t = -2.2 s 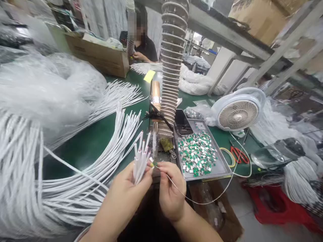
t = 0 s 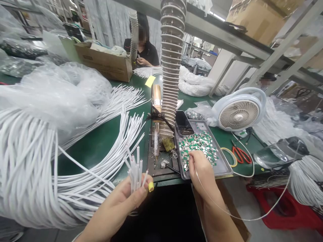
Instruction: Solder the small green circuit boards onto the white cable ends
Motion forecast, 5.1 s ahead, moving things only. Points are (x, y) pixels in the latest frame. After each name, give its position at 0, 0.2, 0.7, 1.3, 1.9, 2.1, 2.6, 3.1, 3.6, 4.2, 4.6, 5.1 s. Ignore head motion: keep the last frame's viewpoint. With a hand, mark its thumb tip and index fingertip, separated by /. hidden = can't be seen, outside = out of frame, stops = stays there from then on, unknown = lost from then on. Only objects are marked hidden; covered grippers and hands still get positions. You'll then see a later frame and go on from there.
bunch of white cables: (136, 175) (135, 172) (138, 170) (141, 168) (143, 168) (142, 168) (142, 164) (143, 162) (144, 160) (144, 160) (145, 161) (143, 171)
solder wire: (247, 219) (244, 215) (223, 213) (210, 208) (211, 206) (210, 211) (211, 211) (211, 212) (210, 210) (207, 207) (208, 208) (214, 217)
small green circuit board: hidden (186, 155) (169, 171) (158, 170) (158, 170) (159, 171) (158, 168) (158, 166) (159, 164) (159, 164) (159, 165) (158, 177)
left hand: (150, 184)/(150, 186) (146, 176)/(149, 175) (151, 171)/(154, 180) (155, 170)/(155, 168) (155, 171)/(156, 168) (154, 171)/(154, 169) (154, 168)/(154, 166) (155, 167)/(154, 166) (157, 166)/(155, 163) (156, 164)/(156, 162) (157, 168)/(156, 166) (155, 176)/(156, 175)
right hand: (192, 157)/(186, 157) (192, 160)/(184, 158) (173, 172)/(171, 172) (163, 170)/(161, 172) (162, 171)/(160, 173) (166, 175)/(160, 169) (167, 179)/(159, 173) (166, 178)/(158, 172) (165, 174)/(157, 169) (165, 174)/(158, 169) (166, 178)/(159, 171) (166, 177)/(159, 179)

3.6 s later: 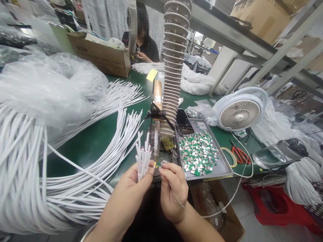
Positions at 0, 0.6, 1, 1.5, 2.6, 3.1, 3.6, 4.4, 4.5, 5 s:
bunch of white cables: (143, 161) (143, 160) (144, 162) (142, 172) (143, 163) (141, 161) stops
solder wire: (215, 215) (211, 212) (212, 213) (217, 221) (210, 202) stops
small green circuit board: (159, 165) (159, 165) (159, 166) (158, 178) (157, 163) (156, 161) (156, 162) (157, 167) stops
left hand: (156, 166)/(155, 164) (156, 165)/(155, 162) (157, 169)/(155, 167) (155, 177)/(155, 176) (154, 167)/(153, 168) (153, 166)/(153, 165) (153, 167)/(153, 166) (154, 169)/(153, 169) (154, 169)/(153, 169) (153, 168)/(153, 172)
right hand: (166, 176)/(158, 171) (165, 176)/(158, 170) (167, 180)/(159, 172) (167, 178)/(160, 181) (167, 176)/(160, 172) (167, 173)/(160, 169) (166, 174)/(159, 170) stops

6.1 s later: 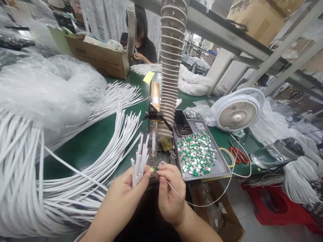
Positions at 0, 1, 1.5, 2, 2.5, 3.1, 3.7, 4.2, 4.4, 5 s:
bunch of white cables: (140, 165) (131, 180) (125, 178) (136, 169) (138, 168) (139, 166) (141, 161) stops
solder wire: (208, 205) (249, 207) (247, 215) (221, 219) (214, 213) (222, 227) (207, 207) (208, 211) stops
small green circuit board: hidden hidden hidden (162, 172) (155, 171) (157, 172) (156, 167) stops
left hand: (152, 171)/(152, 170) (138, 201)/(137, 203) (146, 188)/(144, 191) (150, 175)/(151, 173) (151, 174)/(152, 170) (153, 173)/(152, 171) (154, 170)/(153, 168) (155, 168)/(154, 165) (154, 167)/(153, 164) (154, 169)/(154, 168)
right hand: (164, 179)/(156, 175) (192, 155)/(190, 155) (190, 155)/(186, 157) (169, 173)/(163, 173) (161, 174)/(157, 175) (169, 182)/(164, 168) (165, 179)/(158, 174) (165, 177)/(157, 172) (165, 177)/(157, 173) (165, 179)/(157, 175)

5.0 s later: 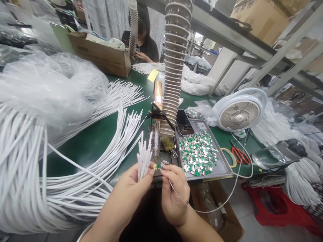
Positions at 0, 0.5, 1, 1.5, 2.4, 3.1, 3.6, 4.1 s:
bunch of white cables: (144, 159) (140, 167) (144, 167) (145, 167) (145, 159) (144, 159) (145, 163) (144, 159)
solder wire: (212, 211) (217, 217) (217, 218) (215, 212) (209, 201) stops
small green circuit board: (159, 166) (158, 174) (158, 176) (157, 169) (157, 161) (156, 161) (156, 165) (156, 161)
left hand: (157, 168)/(156, 167) (153, 175)/(153, 175) (156, 177)/(156, 180) (156, 175)/(156, 174) (155, 169)/(154, 169) (154, 169)/(153, 168) (154, 172)/(153, 171) (154, 168)/(153, 168)

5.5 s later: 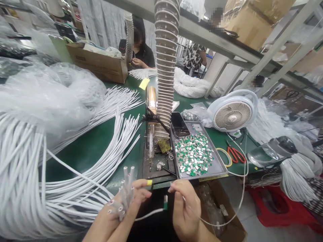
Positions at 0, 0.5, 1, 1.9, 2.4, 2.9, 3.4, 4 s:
bunch of white cables: (124, 195) (117, 196) (113, 180) (118, 167) stops
solder wire: (227, 222) (222, 218) (220, 214) (219, 214) (223, 211) (220, 209) (222, 207) (219, 210)
left hand: (143, 198)/(148, 196) (136, 202)/(132, 215) (126, 192)/(129, 200) (133, 171)/(133, 177) stops
right hand: (179, 193)/(170, 187) (170, 169)/(164, 175) (171, 168)/(162, 167) (166, 188)/(158, 185) (172, 174)/(165, 175) (168, 169)/(160, 170) (170, 168)/(162, 168) (158, 186)/(155, 183)

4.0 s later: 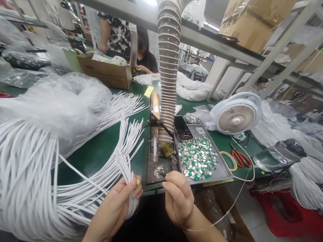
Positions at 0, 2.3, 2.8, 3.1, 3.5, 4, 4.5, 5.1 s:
bunch of white cables: (127, 172) (126, 174) (127, 171) (127, 171) (129, 173) (132, 175) (134, 179) (134, 179)
solder wire: (225, 216) hidden hidden hidden (250, 210) (259, 205) (241, 188) (249, 210)
white cable: hidden hidden hidden hidden (179, 237) (169, 236) outside (148, 241)
left hand: (139, 176)/(139, 182) (140, 178)/(137, 181) (140, 179)/(138, 180) (143, 180)/(139, 180) (143, 182)/(140, 183) (145, 180)/(144, 183) (148, 185)/(146, 184) (150, 180)/(148, 184)

